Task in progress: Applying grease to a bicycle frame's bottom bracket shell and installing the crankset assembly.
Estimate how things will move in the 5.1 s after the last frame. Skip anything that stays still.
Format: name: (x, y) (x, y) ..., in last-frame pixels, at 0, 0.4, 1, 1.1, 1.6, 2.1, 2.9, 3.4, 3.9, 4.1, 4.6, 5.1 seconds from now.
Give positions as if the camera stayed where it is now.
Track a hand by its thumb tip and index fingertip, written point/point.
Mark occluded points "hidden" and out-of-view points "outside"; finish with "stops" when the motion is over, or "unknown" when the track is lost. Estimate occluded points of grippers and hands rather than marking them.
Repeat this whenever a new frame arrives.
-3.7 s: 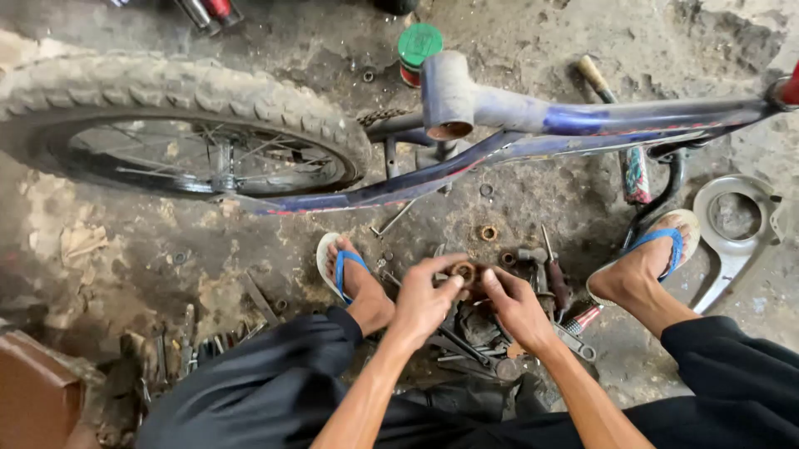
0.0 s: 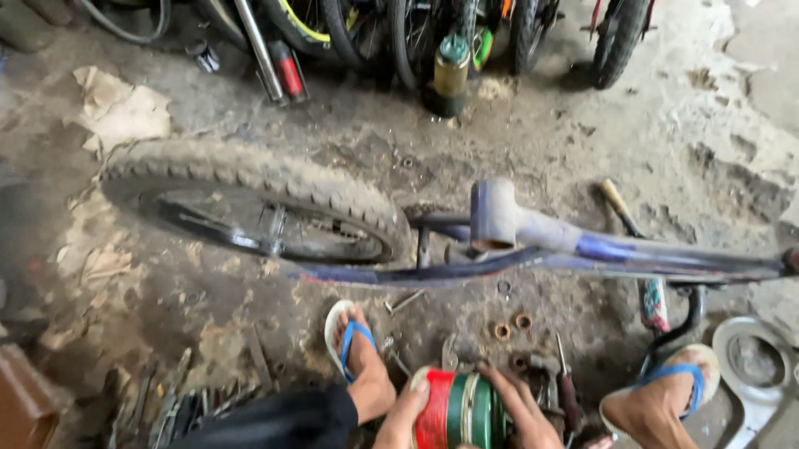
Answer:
red and green grease jar: (447, 410) (431, 379) (426, 396) (414, 391) (325, 294) (329, 265) (384, 315) (408, 317) (409, 305) (404, 304) (394, 307) (397, 265)
green jar lid: (489, 409) (470, 378) (576, 317) (589, 322) (588, 314) stops
right hand: (475, 435)/(480, 371) (471, 393)/(462, 358) (554, 317)/(601, 291) (560, 318)/(594, 295) (459, 288)/(510, 246) (499, 311)/(514, 250) (500, 387)/(463, 325) (529, 288)/(461, 266) (518, 336)/(458, 289) (506, 347)/(454, 301) (464, 415)/(422, 370) (493, 341)/(483, 292)

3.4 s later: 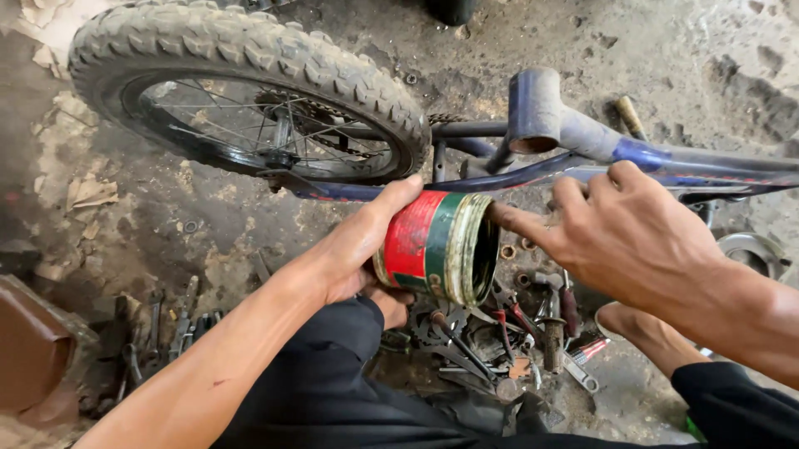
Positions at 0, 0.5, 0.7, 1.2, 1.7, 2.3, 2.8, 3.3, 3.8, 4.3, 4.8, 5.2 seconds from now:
red and green grease jar: (437, 246) (443, 234) (441, 234) (436, 237) (438, 195) (431, 182) (439, 182) (446, 169) (389, 162) (380, 167) (418, 226) (430, 237)
left hand: (412, 183)/(443, 228) (409, 178)/(431, 216) (407, 181)/(441, 195) (406, 190)/(433, 173) (387, 149)/(427, 158) (384, 130)/(413, 152) (391, 125)/(426, 146) (384, 122)/(438, 142) (320, 118)/(390, 123) (313, 122)/(381, 123) (371, 162)/(424, 149) (389, 190)/(439, 161)
right hand: (571, 207)/(501, 187) (554, 258)/(494, 213) (545, 267)/(492, 223) (507, 330)/(459, 292) (541, 256)/(529, 208) (513, 201)/(538, 142) (509, 224)/(527, 169) (509, 218)/(547, 164) (476, 192)/(554, 145) (535, 164)/(564, 148) (568, 328)/(546, 256) (431, 323)/(438, 265)

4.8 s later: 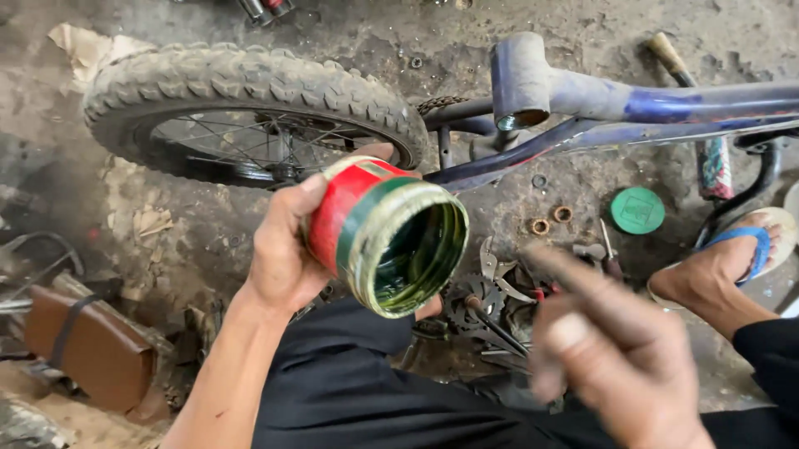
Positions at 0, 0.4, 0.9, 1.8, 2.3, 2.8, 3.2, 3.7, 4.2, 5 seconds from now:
red and green grease jar: (387, 234) (397, 246) (399, 231) (487, 189) (495, 194) (490, 200) (494, 197) (508, 193) (484, 217) (452, 263)
left hand: (321, 179)/(385, 152) (339, 207)/(401, 162) (342, 193)/(393, 147) (426, 191)/(460, 175) (441, 195)/(483, 177) (440, 201)/(480, 186) (441, 200)/(480, 183) (450, 196)/(496, 177) (425, 202)/(463, 184) (380, 242)/(423, 209)
right hand: (555, 330)/(528, 250) (427, 326)/(430, 266) (397, 325)/(391, 276) (557, 198)/(526, 107) (559, 188)/(522, 101) (544, 167)/(517, 87) (589, 120)/(515, 82) (628, 87)/(533, 67) (587, 182)/(526, 126) (477, 355)/(469, 278)

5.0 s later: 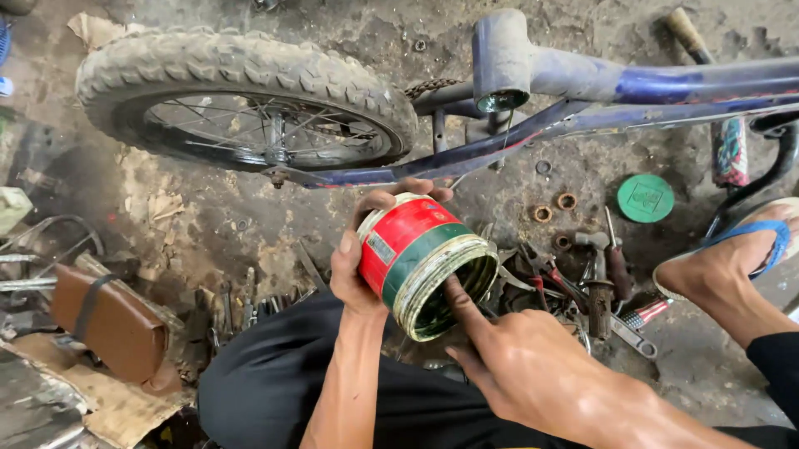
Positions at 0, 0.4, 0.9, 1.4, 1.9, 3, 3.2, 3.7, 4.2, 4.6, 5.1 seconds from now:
red and green grease jar: (424, 262) (425, 259) (416, 254) (402, 206) (401, 140) (340, 130) (329, 130) (318, 132) (289, 135) (305, 131) (329, 130)
left hand: (350, 240)/(395, 206) (356, 240)/(397, 209) (349, 234)/(384, 202) (325, 172)/(364, 140) (309, 97)/(361, 75) (238, 101)/(295, 77) (227, 103)/(274, 93) (220, 105)/(260, 103) (197, 114)/(227, 113) (202, 103)/(241, 97) (215, 97)/(284, 64)
right hand: (462, 355)/(458, 276) (435, 346)/(441, 307) (427, 341)/(400, 311) (524, 282)/(477, 221) (564, 182)/(549, 153) (531, 144)/(540, 120) (517, 142)/(522, 103) (513, 145)/(525, 98) (437, 155)/(525, 95) (482, 164)/(515, 105) (548, 165)/(505, 99)

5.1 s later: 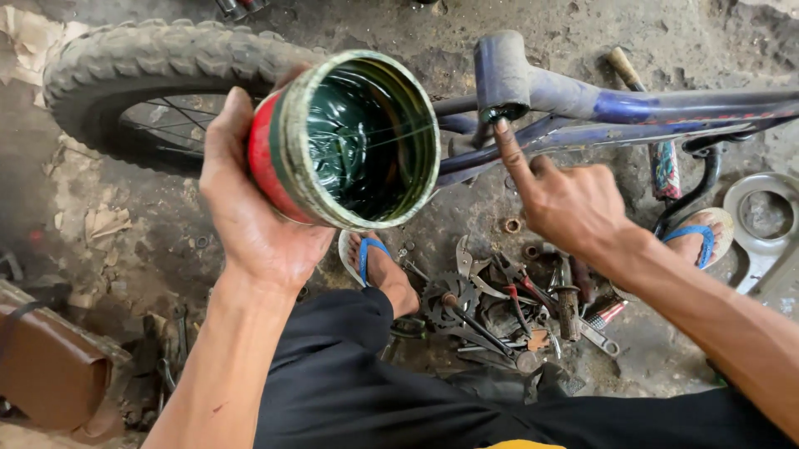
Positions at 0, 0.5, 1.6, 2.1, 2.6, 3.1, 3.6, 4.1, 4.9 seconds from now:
red and green grease jar: (346, 141) (334, 162) (449, 185) (433, 202) (479, 266) (437, 227) (444, 200) (439, 197) (420, 195)
left hand: (231, 100)/(304, 73) (226, 107)/(295, 85) (382, 138)/(435, 147) (352, 137)/(406, 124) (380, 308)/(439, 138) (376, 187)/(421, 129) (394, 160)/(419, 109) (392, 159)/(416, 111) (359, 158)/(381, 106)
right hand: (527, 183)/(491, 121) (591, 168)/(536, 112) (579, 275)/(580, 190) (569, 345)/(535, 296) (592, 381)/(573, 366) (583, 317)/(531, 248) (544, 254)/(505, 188) (505, 269)/(470, 219) (450, 325)/(397, 260)

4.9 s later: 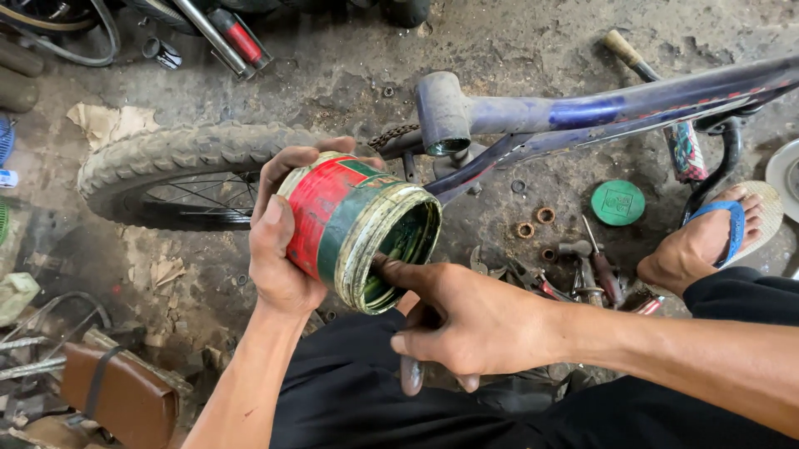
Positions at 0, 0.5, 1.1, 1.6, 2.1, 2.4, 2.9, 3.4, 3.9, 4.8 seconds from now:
red and green grease jar: (358, 231) (346, 231) (338, 156) (321, 67) (333, 50) (335, 52) (328, 53) (317, 55) (290, 60) (225, 78)
left hand: (289, 209)/(314, 155) (264, 215)/(289, 155) (244, 140)/(273, 98) (227, 74)/(266, 53) (250, 58)/(284, 51) (255, 59)/(289, 54) (240, 70)/(300, 37) (232, 68)/(286, 41) (204, 75)/(257, 39) (140, 98)/(183, 69)
right hand: (409, 346)/(366, 284) (390, 341)/(343, 305) (442, 172)/(403, 144) (446, 37)/(428, 20) (461, 83)/(427, 86) (456, 52)/(425, 80) (484, 81)/(409, 89) (493, 44)/(430, 46) (453, 42)/(463, 86) (432, 37)/(450, 36)

